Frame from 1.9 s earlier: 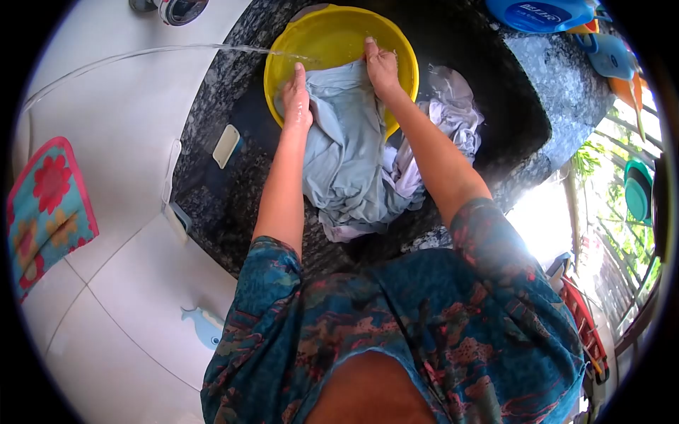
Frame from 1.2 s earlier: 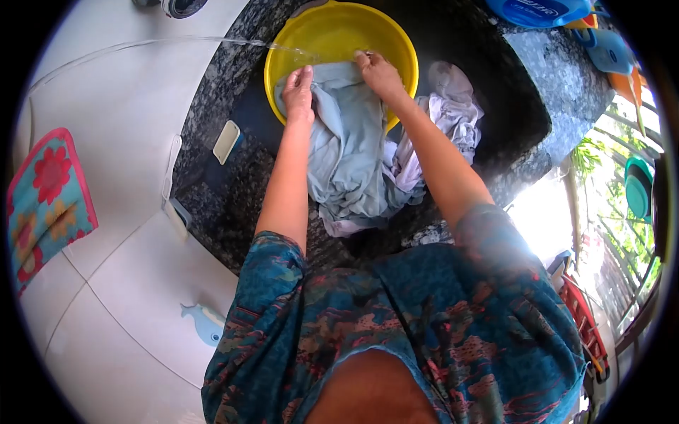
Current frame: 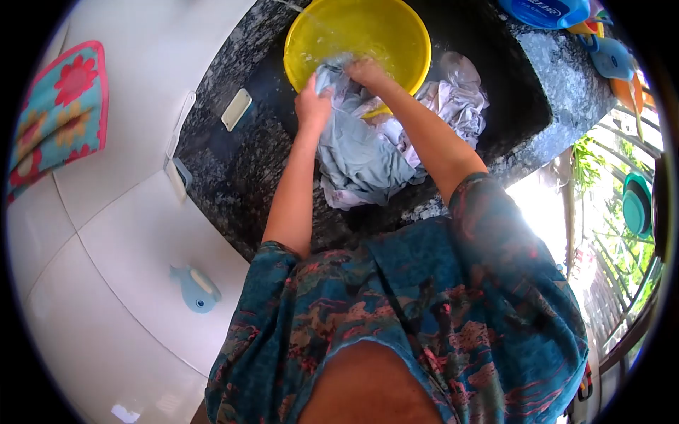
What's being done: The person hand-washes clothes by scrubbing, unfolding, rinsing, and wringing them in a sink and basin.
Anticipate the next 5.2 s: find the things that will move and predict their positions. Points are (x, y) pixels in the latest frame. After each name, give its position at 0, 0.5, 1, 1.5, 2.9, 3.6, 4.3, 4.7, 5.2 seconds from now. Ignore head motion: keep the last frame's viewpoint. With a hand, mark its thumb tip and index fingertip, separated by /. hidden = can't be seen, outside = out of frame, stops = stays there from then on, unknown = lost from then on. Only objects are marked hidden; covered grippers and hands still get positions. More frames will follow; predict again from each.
grey-blue and white floral sheet: (355, 143) (249, 207) (299, 189) (298, 182) (302, 188) (319, 190) (300, 191) (203, 229) (281, 196)
left hand: (333, 89)/(316, 76) (226, 182)/(237, 163) (237, 189)/(235, 182) (268, 165)/(271, 168) (269, 182)/(274, 185) (284, 199)/(283, 196) (250, 178)/(268, 169) (164, 255)/(170, 234) (285, 214)/(290, 207)
right hand: (337, 74)/(343, 66) (186, 234)/(189, 237) (243, 176)/(242, 158) (268, 163)/(279, 157) (272, 175)/(280, 172) (288, 201)/(295, 195) (350, 187)/(327, 144) (303, 188)/(291, 152) (235, 193)/(226, 177)

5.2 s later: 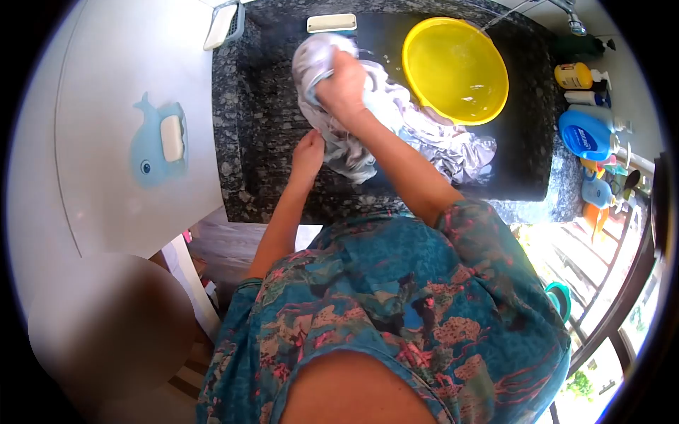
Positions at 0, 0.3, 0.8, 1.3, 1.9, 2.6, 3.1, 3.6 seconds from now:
grey-blue and white floral sheet: (345, 111) (338, 109) (342, 132) (334, 101) (346, 114) (345, 131) (349, 139) (346, 143)
left hand: (322, 133)/(322, 132) (278, 72)/(274, 72) (324, 118)/(319, 115) (314, 77)/(303, 61) (323, 76)/(323, 77) (334, 97)/(330, 100) (337, 90)/(333, 95) (324, 163)/(318, 148)
right hand: (319, 71)/(326, 52) (325, 84)/(319, 81) (328, 126)/(330, 109) (331, 103)/(329, 91) (330, 47)/(334, 45) (346, 105)/(347, 103) (345, 99)/(348, 100) (373, 169)/(379, 153)

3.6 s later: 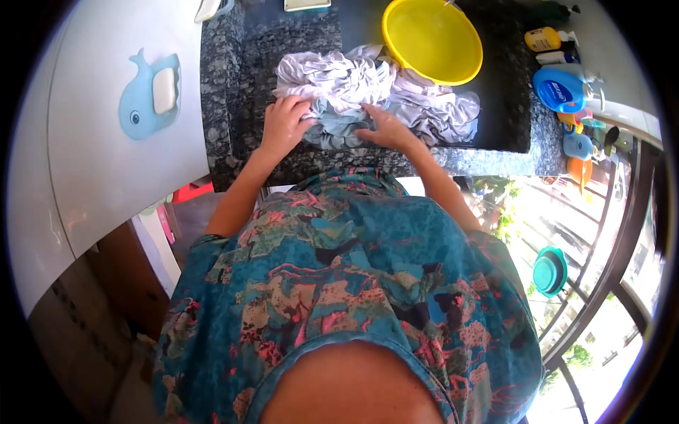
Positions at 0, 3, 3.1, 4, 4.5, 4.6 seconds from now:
grey-blue and white floral sheet: (334, 98) hidden hidden outside outside (414, 1)

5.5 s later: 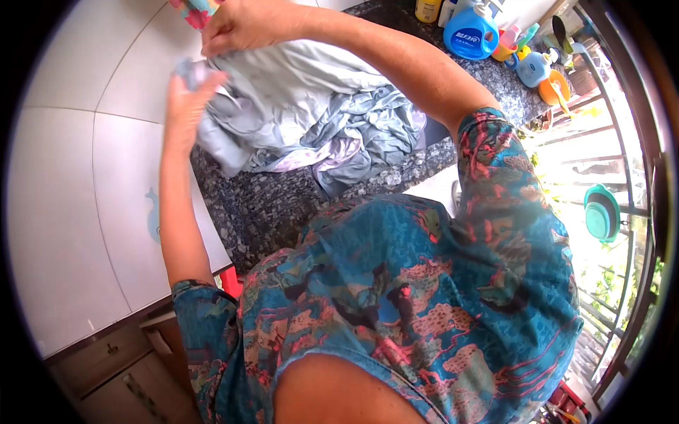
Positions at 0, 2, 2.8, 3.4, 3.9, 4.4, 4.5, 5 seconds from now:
grey-blue and white floral sheet: (302, 111) (218, 79) (260, 108) (308, 103) (300, 97) (288, 89) (282, 101) (286, 130)
left hand: (208, 72)/(202, 61) (61, 177)/(57, 173) (105, 146)/(105, 140) (206, 148)/(201, 112) unknown
right hand: (210, 53)/(217, 49) outside outside outside unknown

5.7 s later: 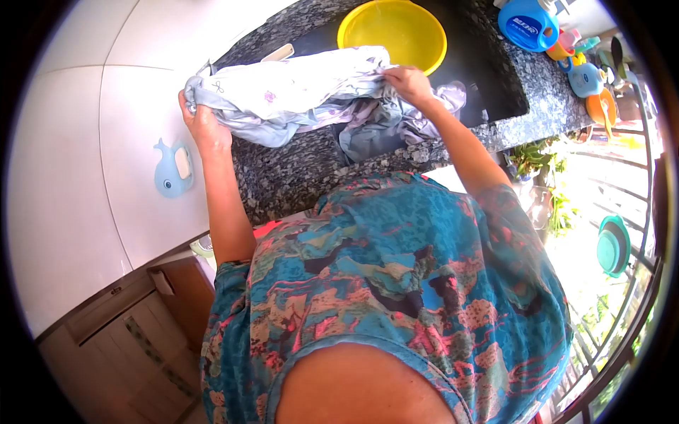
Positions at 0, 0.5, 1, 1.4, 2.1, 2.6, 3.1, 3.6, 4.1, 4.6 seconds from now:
grey-blue and white floral sheet: (297, 95) (294, 57) (292, 81) (291, 95) (282, 94) (284, 100) (332, 121) (329, 120) (319, 121) (317, 101)
left hand: (205, 84)/(198, 84) (147, 103)/(141, 97) unknown
right hand: (386, 77)/(384, 72) outside unknown

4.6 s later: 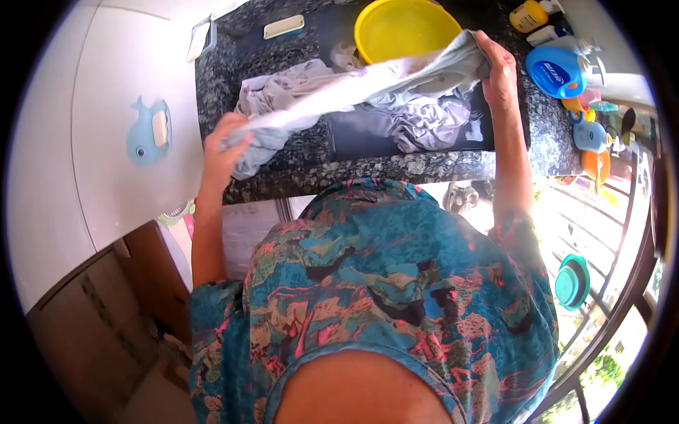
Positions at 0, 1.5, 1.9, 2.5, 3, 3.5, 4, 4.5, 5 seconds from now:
grey-blue and white floral sheet: (334, 93) hidden hidden (314, 46) (295, 40) (304, 48) (319, 48) (339, 46) (307, 51)

